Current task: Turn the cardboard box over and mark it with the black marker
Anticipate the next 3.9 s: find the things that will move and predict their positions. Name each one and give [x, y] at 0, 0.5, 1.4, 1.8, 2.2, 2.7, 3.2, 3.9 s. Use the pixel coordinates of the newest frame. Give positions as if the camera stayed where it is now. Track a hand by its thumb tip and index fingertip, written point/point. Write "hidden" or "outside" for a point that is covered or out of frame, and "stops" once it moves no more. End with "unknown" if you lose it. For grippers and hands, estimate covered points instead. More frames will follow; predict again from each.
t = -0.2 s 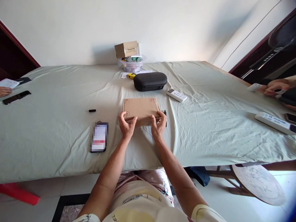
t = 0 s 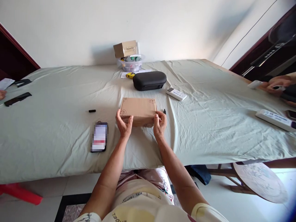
brown cardboard box: [138, 111] [134, 108] [137, 110] [133, 109] [137, 108] [142, 106] [136, 105] [130, 106]
left hand: [131, 116]/[119, 109] [130, 117]/[128, 110] [131, 122]/[130, 113] [121, 121]/[121, 112] [119, 120]/[122, 111] [124, 119]/[126, 112] [123, 118]/[125, 115] [136, 121]/[114, 112]
right hand: [156, 114]/[155, 113] [137, 123]/[135, 120] [154, 113]/[152, 115] [149, 116]/[146, 114] [153, 117]/[149, 111] [150, 118]/[152, 106] [139, 125]/[142, 111] [138, 125]/[134, 121]

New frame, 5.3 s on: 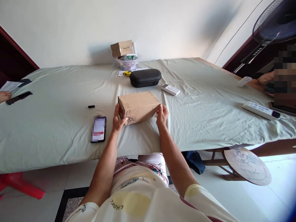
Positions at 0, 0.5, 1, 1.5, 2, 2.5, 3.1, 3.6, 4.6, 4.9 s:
brown cardboard box: [138, 107] [129, 104] [130, 102] [130, 101] [129, 102] [130, 103] [130, 106] [132, 104] stops
left hand: [127, 117]/[119, 103] [115, 111]/[113, 104] [115, 110]/[113, 106] [131, 114]/[115, 108] [127, 113]/[112, 107] [117, 111]/[111, 107] [129, 114]/[124, 106] [136, 117]/[130, 109] [124, 113]/[122, 107] [124, 112]/[122, 111]
right hand: [161, 104]/[158, 109] [145, 111]/[144, 111] [146, 109]/[147, 111] [137, 112]/[147, 109] [141, 110]/[145, 108] [145, 109]/[145, 107] [141, 114]/[139, 114] [138, 114]/[136, 113] [147, 108]/[146, 109] [145, 112]/[144, 112]

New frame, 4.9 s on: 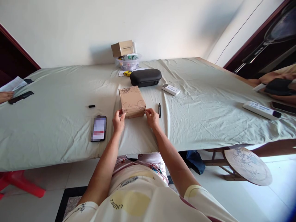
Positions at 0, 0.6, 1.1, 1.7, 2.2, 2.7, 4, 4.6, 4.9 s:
left hand: [124, 112]/[123, 110] [128, 115]/[124, 114] [129, 114]/[122, 114] [118, 113]/[119, 111] [124, 113]/[124, 111] [137, 114]/[137, 112] [128, 110]/[127, 105] [127, 107]/[128, 106] [128, 107]/[129, 105]
right hand: [145, 111]/[144, 112] [140, 113]/[144, 113] [139, 112]/[143, 112] [138, 118]/[136, 118] [151, 108]/[150, 106] [141, 110]/[150, 100] [145, 108]/[146, 111] [145, 108]/[146, 111] [156, 108]/[155, 108]

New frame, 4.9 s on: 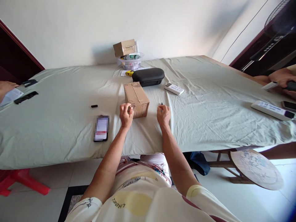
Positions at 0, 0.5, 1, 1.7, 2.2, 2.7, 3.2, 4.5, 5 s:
black marker: [162, 105] [157, 108] [155, 107] [134, 121] [156, 105] [159, 105] [159, 106] [160, 111] [160, 111]
smartphone: [102, 128] [102, 128] [102, 128] [102, 128] [102, 128] [102, 128] [101, 127] [134, 119] [133, 115]
left hand: [130, 107]/[131, 105] [132, 112]/[129, 105] [132, 112]/[130, 105] [131, 112]/[130, 105] [132, 112]/[129, 105] [130, 113]/[123, 105] [98, 123]/[92, 122] [142, 123]/[127, 118] [141, 120]/[124, 115]
right hand: [158, 108]/[157, 108] [158, 113]/[155, 112] [153, 109]/[155, 105] [135, 121]/[135, 121] [156, 107]/[157, 105] [156, 111]/[155, 109] [156, 110]/[155, 106] [140, 140]/[135, 135] [137, 136]/[132, 132]

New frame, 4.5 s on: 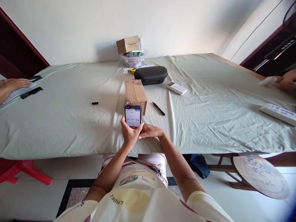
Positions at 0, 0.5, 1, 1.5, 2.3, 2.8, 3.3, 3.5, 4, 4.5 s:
brown cardboard box: [136, 95] [136, 95] [136, 95] [136, 95] [136, 97] [128, 96] [138, 97] [137, 97] [132, 98] [131, 97]
smartphone: [133, 117] [132, 114] [104, 111] [101, 115] [100, 119] stops
left hand: [141, 122]/[126, 116] [140, 119]/[123, 113] [111, 115]/[98, 112] [106, 119]/[96, 115] [131, 105]/[129, 97] [117, 105]/[115, 98] [126, 106]/[125, 105] [127, 106]/[125, 105] [121, 106]/[122, 106] [118, 105]/[121, 106]
right hand: [137, 138]/[134, 134] [135, 134]/[131, 130] [136, 129]/[131, 124] [139, 123]/[136, 119] [147, 104]/[145, 95] [139, 110]/[140, 103] [149, 105]/[148, 99] [147, 105]/[147, 100] [141, 110]/[143, 101] [140, 109]/[142, 103]

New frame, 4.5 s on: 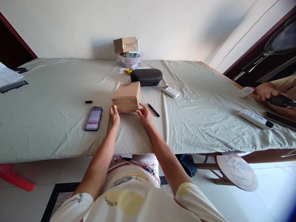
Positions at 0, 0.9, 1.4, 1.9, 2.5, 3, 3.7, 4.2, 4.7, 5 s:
brown cardboard box: [127, 97] [129, 97] [131, 98] [132, 100] [131, 100] [130, 102] stops
left hand: [113, 105]/[116, 106] [133, 111]/[115, 100] [131, 111]/[115, 99] [124, 110]/[115, 97] [116, 106]/[116, 97] [114, 106]/[114, 100] [115, 105]/[113, 103] [129, 108]/[113, 102] [122, 106]/[117, 100] [129, 109]/[125, 102]
right hand: [135, 109]/[137, 104] [130, 114]/[131, 113] [129, 114]/[132, 112] [140, 107]/[146, 102] [148, 104]/[147, 107] [149, 105]/[147, 107] [148, 105]/[147, 105] [134, 108]/[144, 101] [141, 108]/[140, 107] [139, 109]/[138, 108]

